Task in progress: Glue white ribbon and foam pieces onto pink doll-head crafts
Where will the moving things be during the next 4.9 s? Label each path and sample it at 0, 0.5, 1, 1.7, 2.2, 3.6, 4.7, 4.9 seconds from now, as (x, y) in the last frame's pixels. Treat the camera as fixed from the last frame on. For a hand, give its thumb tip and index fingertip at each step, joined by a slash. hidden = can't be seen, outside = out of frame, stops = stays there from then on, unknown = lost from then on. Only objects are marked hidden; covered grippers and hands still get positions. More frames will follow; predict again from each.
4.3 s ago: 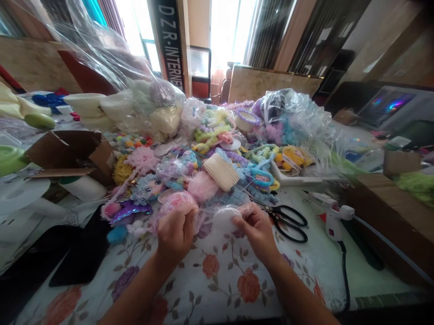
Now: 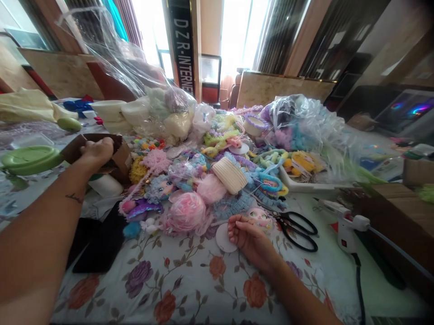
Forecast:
white round disc: (227, 237) (227, 237) (227, 237) (229, 239) (233, 253) (236, 247) stops
cream basket with blue trim: (230, 174) (230, 174) (230, 174) (230, 174) (230, 174) (230, 174) (293, 160) (292, 174)
pale pink yarn ball: (211, 190) (211, 190) (211, 190) (211, 190) (211, 190) (201, 180) (213, 195) (216, 200)
variegated pink yarn ball: (187, 212) (187, 212) (187, 212) (187, 212) (187, 212) (180, 209) (187, 228) (175, 225)
right hand: (235, 223)/(231, 221) (237, 223)/(233, 220) (233, 229)/(227, 226) (236, 239)/(236, 224) (225, 259)/(225, 237) (252, 223)/(247, 208) (291, 175)/(332, 161) (287, 188)/(331, 177)

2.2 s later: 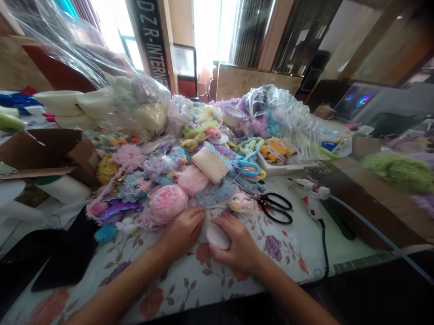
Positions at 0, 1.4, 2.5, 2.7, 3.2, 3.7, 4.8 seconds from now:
cream basket with blue trim: (211, 163) (211, 163) (266, 144) (267, 156) (264, 161) (268, 160) (263, 163)
pale pink yarn ball: (192, 180) (181, 172) (196, 187) (199, 191) (193, 190) (178, 203) (182, 199)
variegated pink yarn ball: (166, 203) (160, 203) (170, 222) (156, 221) (151, 221) (130, 226) (142, 220)
left hand: (202, 219)/(209, 218) (173, 180)/(181, 169) (190, 191)/(201, 178) (197, 201)/(207, 195) (203, 196)/(209, 188) (183, 215)/(190, 200) (174, 175)/(176, 159)
right hand: (210, 243)/(209, 224) (235, 208)/(230, 195) (264, 157)/(298, 141) (262, 170)/(297, 155) (259, 174)/(294, 160) (261, 174)/(297, 160) (257, 177)/(293, 161)

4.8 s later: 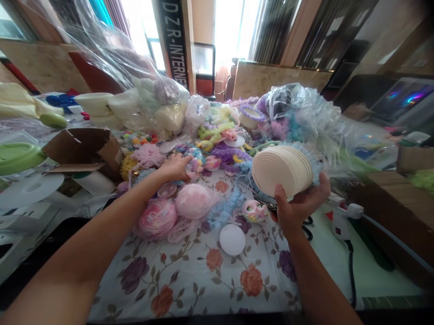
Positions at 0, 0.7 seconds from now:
clear bag of colorful pom-poms: (186, 163) (195, 166)
left hand: (188, 175)/(191, 160) (199, 178)/(205, 167)

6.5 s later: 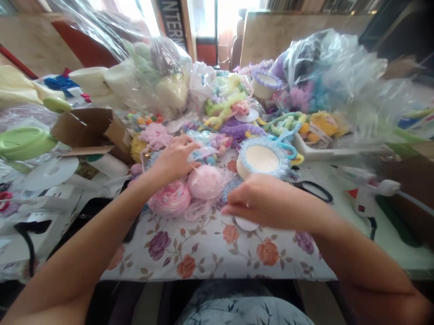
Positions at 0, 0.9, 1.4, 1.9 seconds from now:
clear bag of colorful pom-poms: (202, 148) (194, 136) (193, 136) (195, 145)
left hand: (199, 160)/(199, 150) (174, 153)/(158, 152) (120, 35)/(143, 46) (203, 95)/(205, 113)
right hand: (227, 207)/(247, 216) (215, 71)/(214, 83) (214, 83)/(222, 82) (183, 85)/(172, 80)

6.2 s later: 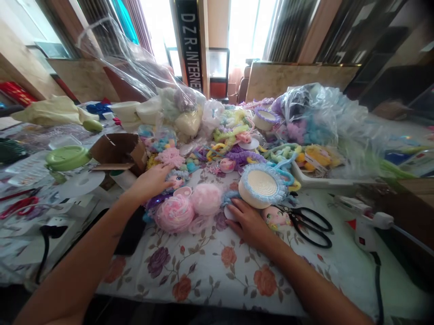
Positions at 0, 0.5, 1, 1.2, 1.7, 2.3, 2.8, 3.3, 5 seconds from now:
pale pink yarn ball: (207, 199) (207, 199) (207, 199) (207, 199) (207, 199) (207, 199) (207, 196) (206, 176) (205, 172)
variegated pink yarn ball: (175, 212) (175, 212) (175, 212) (175, 212) (175, 212) (175, 212) (172, 211) (178, 189) (179, 187)
blue-haired doll head: (176, 180) (176, 180) (179, 178) (180, 179) (183, 174) (200, 163) (203, 157) stops
left hand: (176, 179)/(176, 169) (167, 172)/(164, 170) (183, 180)/(174, 176) (187, 185)/(177, 174) (186, 166)/(179, 158) (202, 147)/(198, 144) (203, 226)/(213, 212) (199, 190)/(211, 182) (196, 186)/(203, 181)
right hand: (228, 219)/(226, 209) (229, 219)/(226, 210) (229, 219)/(226, 211) (229, 219)/(226, 211) (229, 219)/(226, 210) (229, 219)/(226, 210) (229, 220)/(225, 209) (228, 220)/(225, 209) (315, 165)/(308, 164)

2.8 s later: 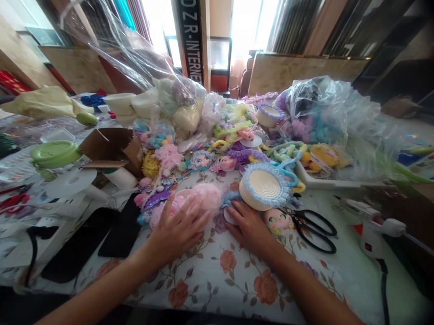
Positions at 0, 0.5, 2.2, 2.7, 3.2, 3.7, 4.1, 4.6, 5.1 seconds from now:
pale pink yarn ball: (205, 198) (205, 175) (204, 171) stops
variegated pink yarn ball: (168, 213) (175, 189) stops
left hand: (201, 230)/(212, 215) (197, 190)/(210, 182) (194, 187)/(202, 181) (209, 199)/(210, 189) (205, 211)/(222, 199) (200, 212)/(215, 202) (203, 213)/(219, 204) (232, 228)/(230, 216) (239, 229)/(235, 213)
right hand: (228, 222)/(225, 211) (228, 222)/(225, 211) (322, 166)/(314, 165) unknown

